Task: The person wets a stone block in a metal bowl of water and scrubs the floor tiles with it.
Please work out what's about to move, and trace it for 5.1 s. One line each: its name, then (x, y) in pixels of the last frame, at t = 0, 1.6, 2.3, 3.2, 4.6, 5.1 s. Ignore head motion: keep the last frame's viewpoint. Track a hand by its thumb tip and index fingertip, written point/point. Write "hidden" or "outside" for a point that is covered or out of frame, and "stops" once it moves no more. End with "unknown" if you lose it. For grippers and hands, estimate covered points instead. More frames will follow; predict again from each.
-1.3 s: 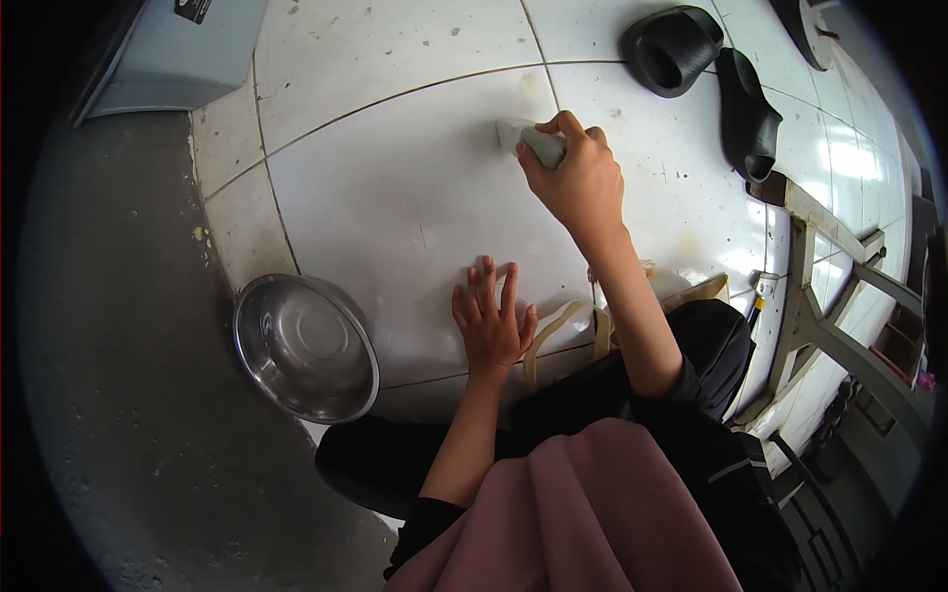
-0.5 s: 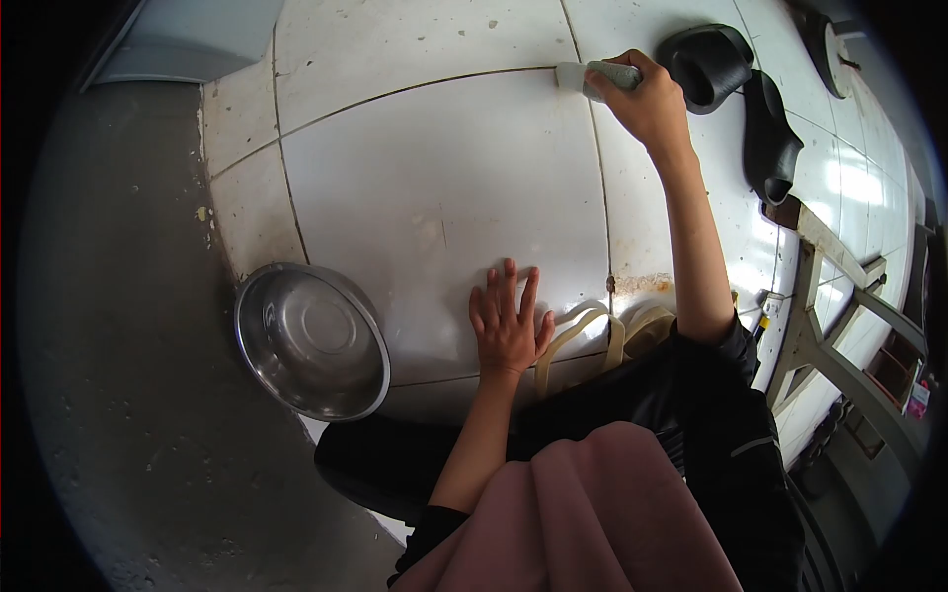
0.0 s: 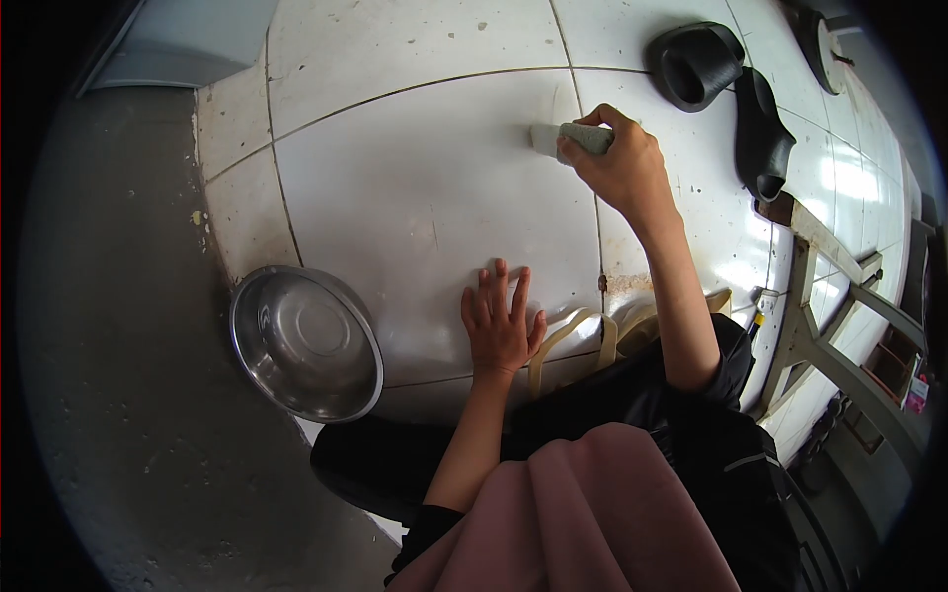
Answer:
grey-green stone block: (567, 139) (552, 158) (545, 152) (573, 78) (560, 83) (557, 83)
right hand: (568, 142)/(584, 127) (549, 160)/(568, 142) (540, 156)/(560, 140) (571, 66)/(594, 64) (554, 82)/(576, 73) (557, 80)/(582, 75)

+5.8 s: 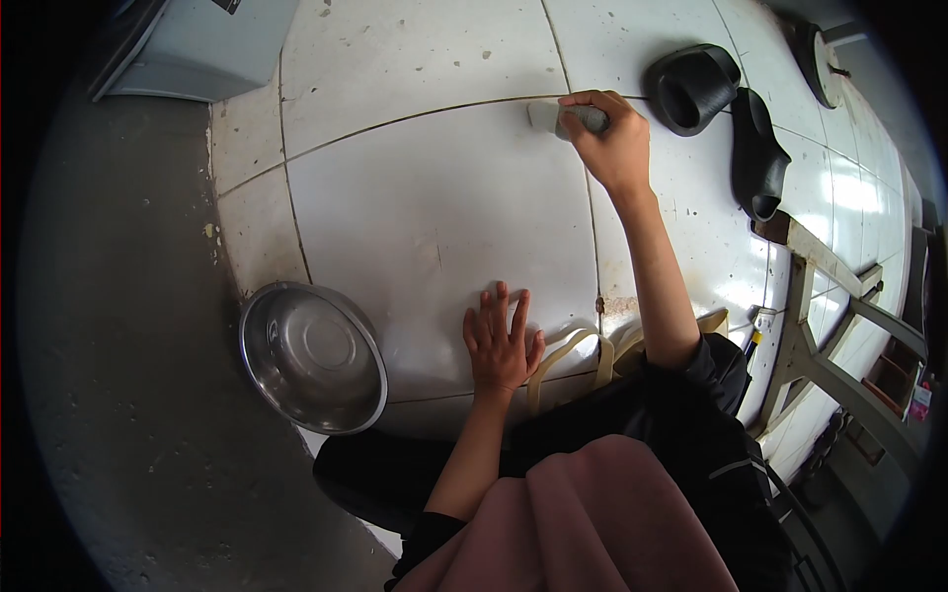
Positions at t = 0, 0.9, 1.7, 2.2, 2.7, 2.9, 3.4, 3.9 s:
grey-green stone block: (564, 118) (576, 115) (571, 196) (564, 196) (576, 141) (564, 102) (547, 111) (538, 202)
right hand: (571, 115)/(568, 104) (582, 111)/(583, 104) (573, 202)/(578, 193) (567, 195)/(571, 187) (577, 136)/(583, 129) (569, 93)/(577, 88) (545, 109)/(555, 97) (540, 202)/(546, 191)

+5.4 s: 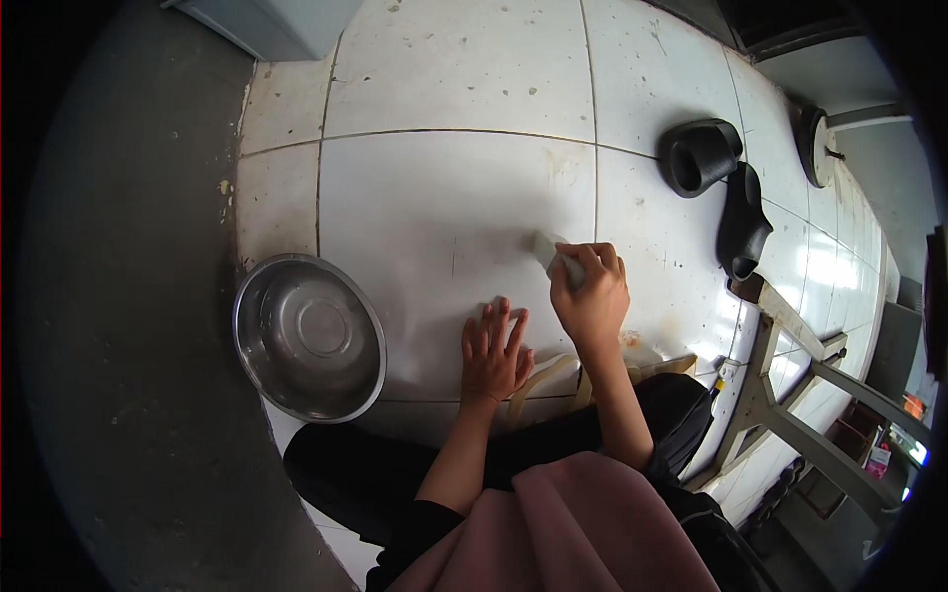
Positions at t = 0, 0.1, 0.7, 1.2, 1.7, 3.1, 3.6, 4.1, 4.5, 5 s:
grey-green stone block: (557, 258) (553, 260) (555, 184) (556, 168) (561, 179) (579, 203) (586, 239) (586, 185) (590, 174) (585, 158)
right hand: (562, 260)/(561, 249) (554, 262)/(552, 253) (560, 179)/(563, 174) (559, 166)/(566, 162) (569, 172)/(574, 170) (585, 193)/(593, 194) (605, 211)/(609, 213) (590, 185)/(599, 181) (592, 169)/(604, 167) (583, 154)/(600, 150)

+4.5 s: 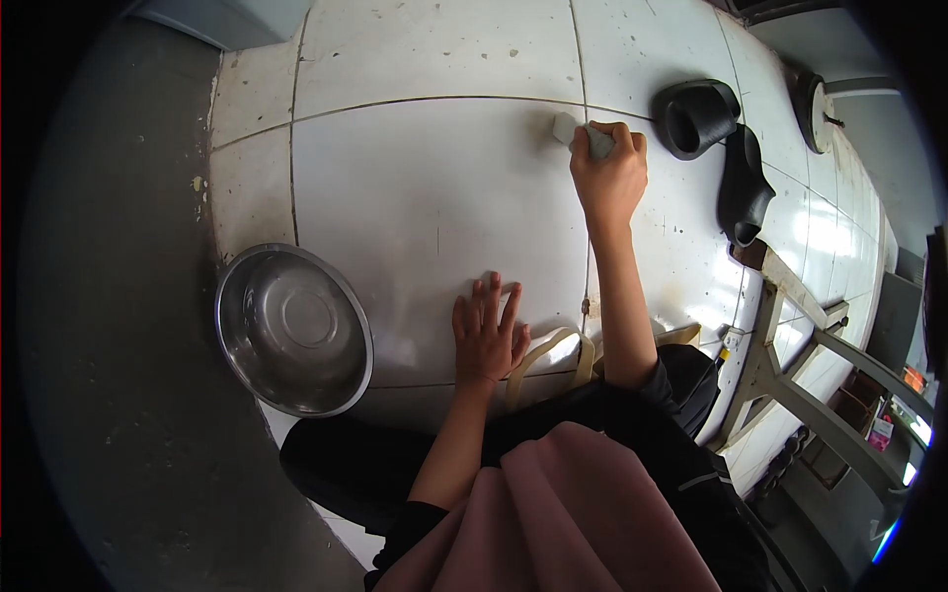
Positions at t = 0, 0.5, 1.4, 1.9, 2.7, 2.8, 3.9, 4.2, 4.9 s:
grey-green stone block: (581, 136) (574, 119) (549, 179) (551, 153) (544, 177) (546, 191) (589, 134) (562, 110) (537, 225)
left hand: (522, 323)/(516, 281) (529, 321)/(519, 280) (525, 323)/(513, 284) (526, 323)/(514, 284) (526, 323)/(514, 282) (525, 325)/(513, 283) (525, 324)/(514, 283) (523, 322)/(514, 282) (534, 367)/(536, 329)
right hand: (582, 130)/(595, 128) (571, 115)/(590, 110) (548, 181)/(560, 174) (553, 149)/(567, 145) (544, 175)/(559, 172) (546, 193)/(560, 190) (591, 129)/(606, 130) (560, 108)/(575, 103) (533, 235)/(545, 229)

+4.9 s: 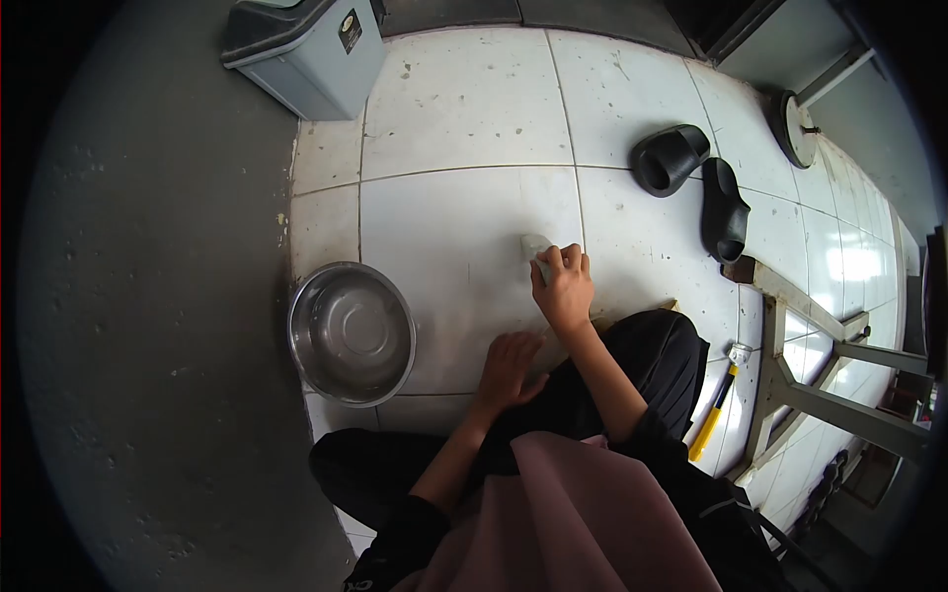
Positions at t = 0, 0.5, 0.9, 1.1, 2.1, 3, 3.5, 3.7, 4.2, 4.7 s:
grey-green stone block: (538, 253) (548, 233) (552, 295) (554, 296) (549, 288) (541, 188) (531, 194) (539, 213) (535, 206) (531, 198)
left hand: (545, 372)/(544, 336) (533, 413)/(515, 401) (532, 411)/(515, 402) (529, 399)/(515, 393) (492, 463)/(490, 478) (590, 409)/(562, 376) (586, 406)/(560, 378) stops
right hand: (536, 261)/(544, 255) (539, 238)/(547, 222) (543, 301)/(555, 284) (544, 302)/(554, 286) (542, 289)/(558, 275) (537, 186)/(546, 181) (529, 197)/(537, 190) (537, 213)/(546, 205) (533, 205)/(541, 197) (528, 199)/(536, 192)

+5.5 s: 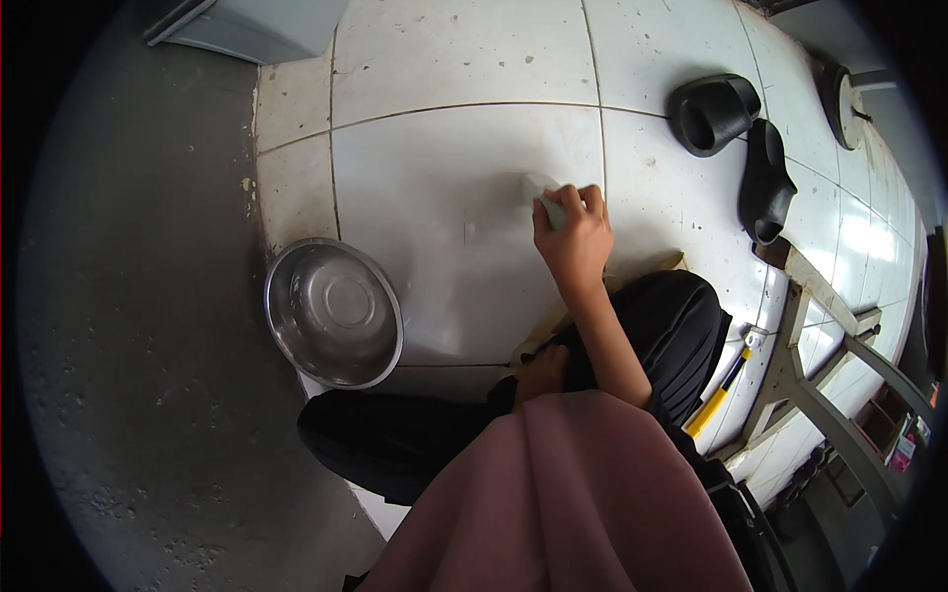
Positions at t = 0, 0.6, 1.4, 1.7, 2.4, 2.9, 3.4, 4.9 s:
grey-green stone block: (545, 198) (540, 147) (552, 216) (541, 140) (559, 244) (551, 170) (507, 178) (611, 209)
left hand: (571, 370)/(557, 355) (571, 372)/(561, 355) (581, 374)/(562, 355) (580, 375)/(566, 357) (569, 369)/(562, 356) (569, 368)/(561, 355) (571, 367)/(562, 354) (469, 409)/(468, 393)
right hand: (541, 201)/(551, 193) (536, 150)/(549, 143) (550, 210)/(563, 203) (539, 136)/(554, 130) (560, 252)/(566, 246) (561, 148)/(561, 153) (506, 182)/(511, 174) (629, 201)/(623, 190)

